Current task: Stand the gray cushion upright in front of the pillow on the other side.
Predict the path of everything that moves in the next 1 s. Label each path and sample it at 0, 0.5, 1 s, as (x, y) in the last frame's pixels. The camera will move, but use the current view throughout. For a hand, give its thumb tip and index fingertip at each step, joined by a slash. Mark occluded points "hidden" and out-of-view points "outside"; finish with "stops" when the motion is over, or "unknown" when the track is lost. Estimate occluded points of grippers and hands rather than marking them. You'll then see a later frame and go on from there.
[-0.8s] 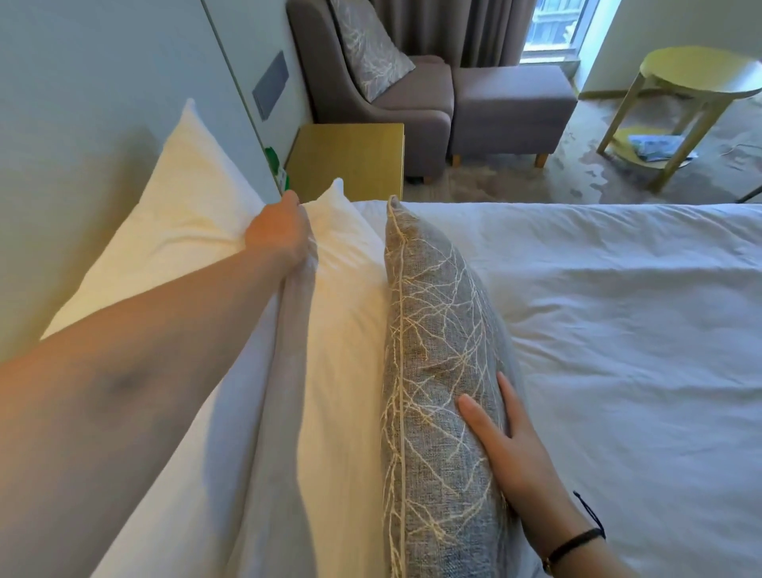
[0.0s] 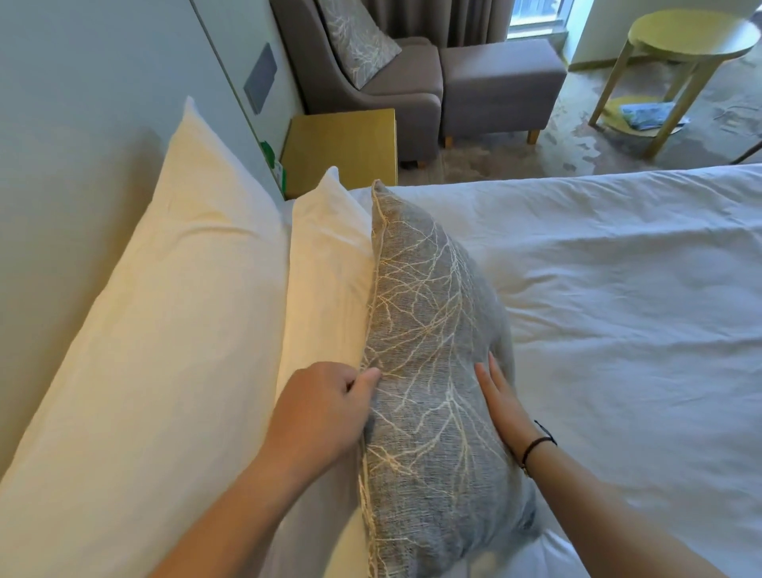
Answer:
gray cushion with white branch pattern: (438, 381) (396, 359) (410, 363)
left hand: (378, 360)/(346, 418) (337, 323)/(317, 378) outside
right hand: (477, 359)/(487, 345) (431, 341)/(441, 338) (387, 424)/(438, 375)

